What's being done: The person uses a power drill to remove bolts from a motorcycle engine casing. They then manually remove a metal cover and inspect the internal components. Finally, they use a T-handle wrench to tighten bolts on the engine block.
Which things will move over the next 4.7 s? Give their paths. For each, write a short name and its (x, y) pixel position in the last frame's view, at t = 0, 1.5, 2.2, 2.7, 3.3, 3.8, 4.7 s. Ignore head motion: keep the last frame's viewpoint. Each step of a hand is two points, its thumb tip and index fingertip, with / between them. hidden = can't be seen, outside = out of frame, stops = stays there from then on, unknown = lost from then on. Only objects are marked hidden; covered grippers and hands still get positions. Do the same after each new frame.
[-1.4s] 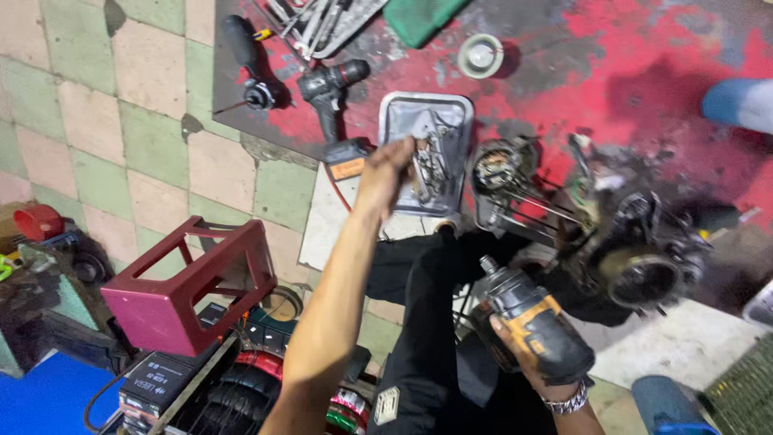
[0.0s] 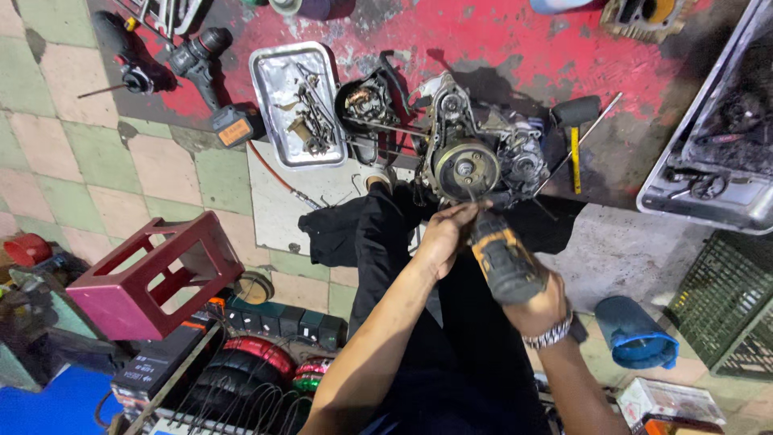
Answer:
orange and black impact driver: (505, 257) (533, 215) (536, 221) (502, 218) (535, 221) (492, 206) (488, 197)
motorcycle engine block with flywheel: (477, 155) (462, 147) (466, 150) (467, 147) (465, 149) (460, 146) (450, 142)
left hand: (473, 211)/(487, 210) (471, 205)/(442, 136) (476, 200)/(445, 133) (472, 203)/(443, 133) (474, 200)/(442, 134) (474, 201)/(439, 132) (465, 201)/(434, 132)
right hand: (497, 273)/(504, 254) (508, 235)/(512, 215) (511, 240)/(515, 219) (495, 227)/(512, 202) (500, 232)/(510, 226) (494, 221)/(500, 202) (506, 220)/(518, 188)

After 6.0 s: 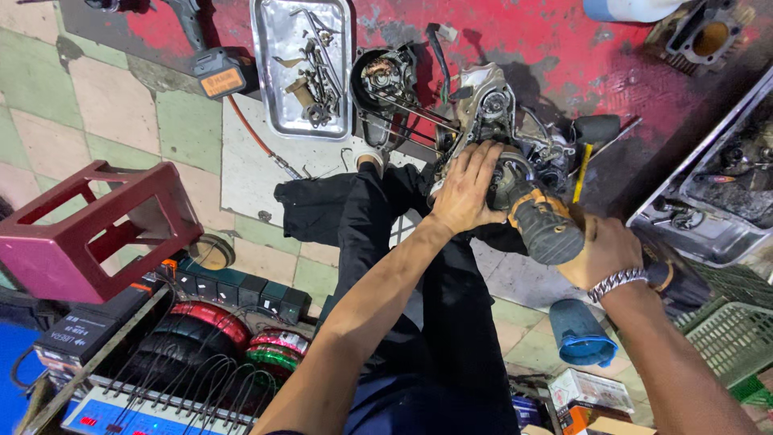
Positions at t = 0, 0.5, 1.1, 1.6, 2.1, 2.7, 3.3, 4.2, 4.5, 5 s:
orange and black impact driver: (542, 221) (547, 224) (548, 218) (560, 236) (566, 316) (625, 305) (571, 77) (544, 61) (551, 70) (551, 70)
motorcycle engine block with flywheel: (505, 152) (507, 155) (505, 156) (501, 160) (523, 163) (523, 163) (516, 154) (510, 142) (520, 144) (519, 148)
left hand: (504, 218)/(497, 143) (504, 220)/(498, 146) (501, 223)/(500, 148) (506, 224)/(499, 146) (595, 291)/(616, 234) (544, 229)/(546, 212) (500, 134)/(500, 120) (462, 146)/(468, 142) (461, 157)/(468, 153) (436, 175)/(442, 168)
right hand: (554, 254)/(574, 213) (558, 256)/(567, 213) (562, 245)/(571, 208) (576, 267)/(579, 230) (576, 377)/(584, 320) (662, 340)/(673, 302) (603, 85)/(620, 40) (570, 60)/(646, 38) (483, 145)/(568, 137) (513, 188)/(495, 141)

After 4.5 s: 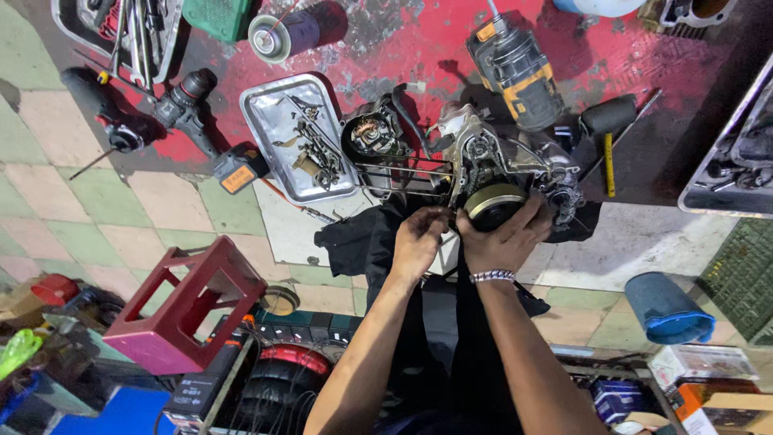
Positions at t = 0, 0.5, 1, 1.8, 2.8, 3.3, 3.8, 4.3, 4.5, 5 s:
motorcycle engine block with flywheel: (505, 181) (502, 191) (516, 199) (499, 209) (485, 203) (475, 206) (454, 200) stops
small round metal gear: hidden hidden hidden hidden hidden hidden (300, 235) (299, 226) (304, 226) (294, 194)
left hand: (443, 218)/(450, 211) (422, 241)/(428, 231) (408, 258)/(413, 250) (388, 263)/(394, 254) (432, 228)/(438, 191) (382, 272)/(381, 254) (306, 234)/(305, 227) (306, 225)/(305, 219) (311, 223)/(310, 217) (306, 195)/(299, 191)
right hand: (459, 206)/(541, 188) (499, 245)/(465, 211) (469, 251)/(548, 217) (454, 253)/(496, 208) (471, 219)/(482, 193) (441, 231)/(460, 198) (307, 261)/(309, 242) (308, 254)/(312, 240) (309, 252)/(314, 239) (310, 259)/(318, 246)

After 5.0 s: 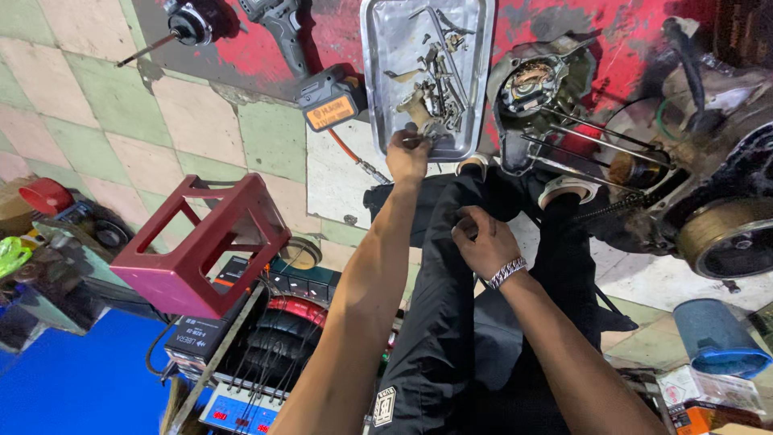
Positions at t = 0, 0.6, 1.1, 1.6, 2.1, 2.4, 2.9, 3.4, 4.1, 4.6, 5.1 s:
small round metal gear: (411, 138) (410, 118) (411, 155) hidden hidden hidden hidden (394, 37) (382, 21) hidden hidden
black folding stool: (501, 332) (501, 332) (501, 332) (533, 306) (535, 253) (570, 234) (555, 186) (555, 186) (555, 186) hidden hidden
left hand: (427, 142)/(416, 135) (400, 123)/(400, 118) (405, 163)/(408, 160) (506, 269)/(507, 259) (504, 271)/(508, 252) (581, 252)/(571, 237) (530, 182)/(529, 164) (424, 78)/(412, 63) (395, 67)/(370, 60) outside outside
right hand: (455, 229)/(462, 213) (461, 248)/(467, 232) (513, 274)/(516, 259) (565, 310)/(573, 282) (603, 286)/(605, 246) (630, 259)/(624, 223) (581, 219)/(584, 182) (518, 129)/(511, 119) (531, 98)/(513, 108) (519, 172)/(516, 159) outside

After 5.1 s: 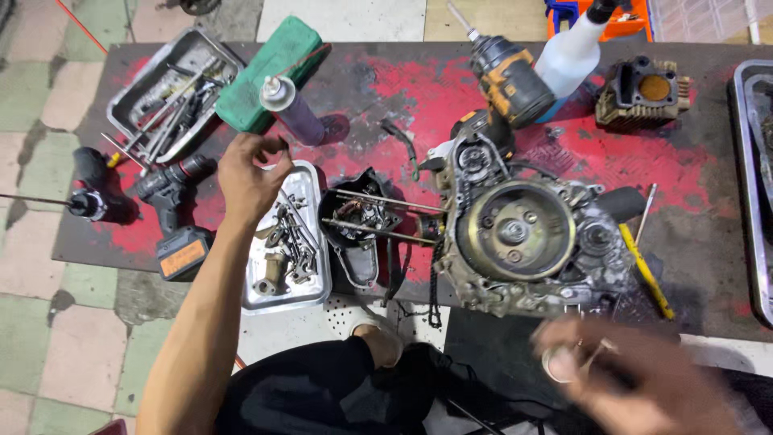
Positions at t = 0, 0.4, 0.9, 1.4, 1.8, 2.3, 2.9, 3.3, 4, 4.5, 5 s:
curved black chain tensioner arm: (592, 356) (552, 161) (525, 163) (526, 156) (544, 178) (535, 191) (510, 191) (507, 194) (507, 192) (510, 182) (514, 181)
left hand: (288, 158)/(279, 149) (489, 156)/(486, 133) (501, 170)/(506, 161) (490, 149)/(489, 142) (462, 143)/(459, 133) (460, 143)/(459, 134) (487, 170)/(490, 151) (488, 173)/(493, 151) (496, 169)/(496, 152) (498, 166)/(493, 151) (507, 163)/(503, 150)
right hand: (553, 364)/(548, 340) (590, 169)/(588, 154) (556, 183)/(549, 162) (561, 180)/(560, 164) (576, 187)/(576, 172) (577, 204)/(576, 186) (547, 231)/(534, 208) (550, 238)/(533, 214) (551, 235)/(532, 212) (546, 217)/(532, 192) (547, 213)/(536, 192)

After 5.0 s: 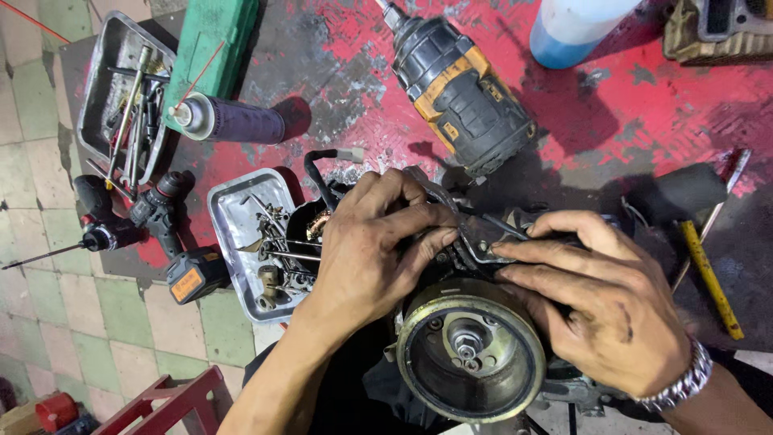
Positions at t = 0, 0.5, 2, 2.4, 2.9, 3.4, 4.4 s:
motorcycle engine block with flywheel: (486, 314) (491, 316) (501, 290) (511, 343) (505, 345) (516, 327) (479, 361)
left hand: (455, 241)/(449, 219) (464, 238)/(438, 188) (475, 236)/(434, 180) outside outside/(377, 394) (359, 385)/(344, 344) (351, 387)/(339, 348)
right hand: (527, 292)/(509, 267) (525, 301)/(515, 278) (516, 293)/(516, 269) (569, 347)/(545, 325) outside/(525, 389) (520, 434)/(428, 318) (403, 400)/(529, 303)

